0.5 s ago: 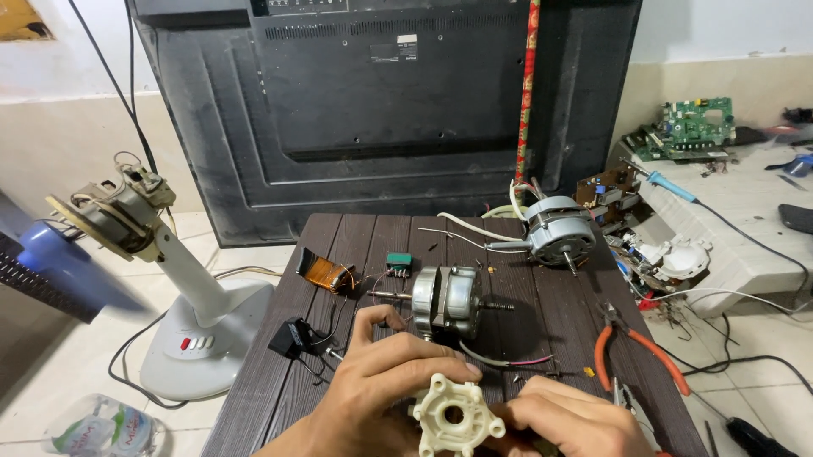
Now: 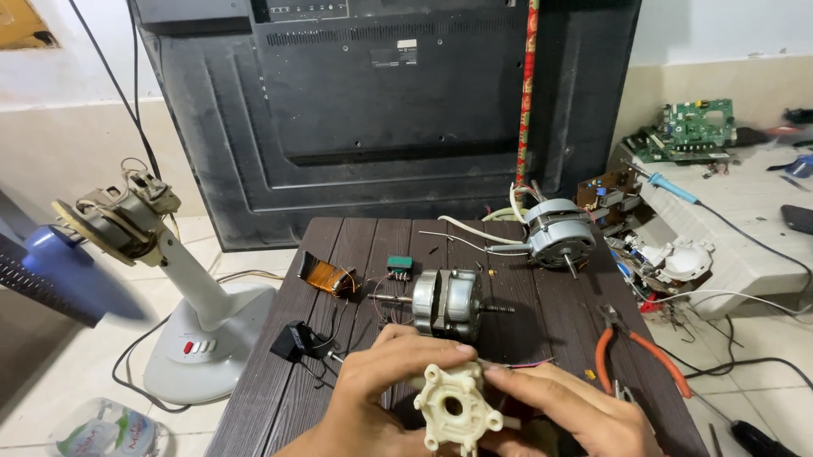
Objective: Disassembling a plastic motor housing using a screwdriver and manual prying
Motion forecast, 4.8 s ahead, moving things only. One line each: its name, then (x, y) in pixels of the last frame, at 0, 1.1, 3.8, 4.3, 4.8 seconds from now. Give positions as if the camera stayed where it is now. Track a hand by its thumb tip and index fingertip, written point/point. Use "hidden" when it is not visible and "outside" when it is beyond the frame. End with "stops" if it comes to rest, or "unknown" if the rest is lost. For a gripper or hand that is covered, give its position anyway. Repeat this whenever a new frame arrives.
cream plastic gear housing with shaft: (445, 385) (441, 361) (450, 394) stops
cream plastic housing cover: (453, 408) (519, 378) outside stops
orange-handled combination pliers: (626, 399) hidden hidden hidden (640, 419)
left hand: (471, 441)/(470, 360) (448, 408)/(423, 330) (455, 434)/(448, 356) (455, 433)/(447, 361) (456, 455)/(450, 343)
right hand: (498, 446)/(489, 379) (527, 406)/(532, 336) unknown

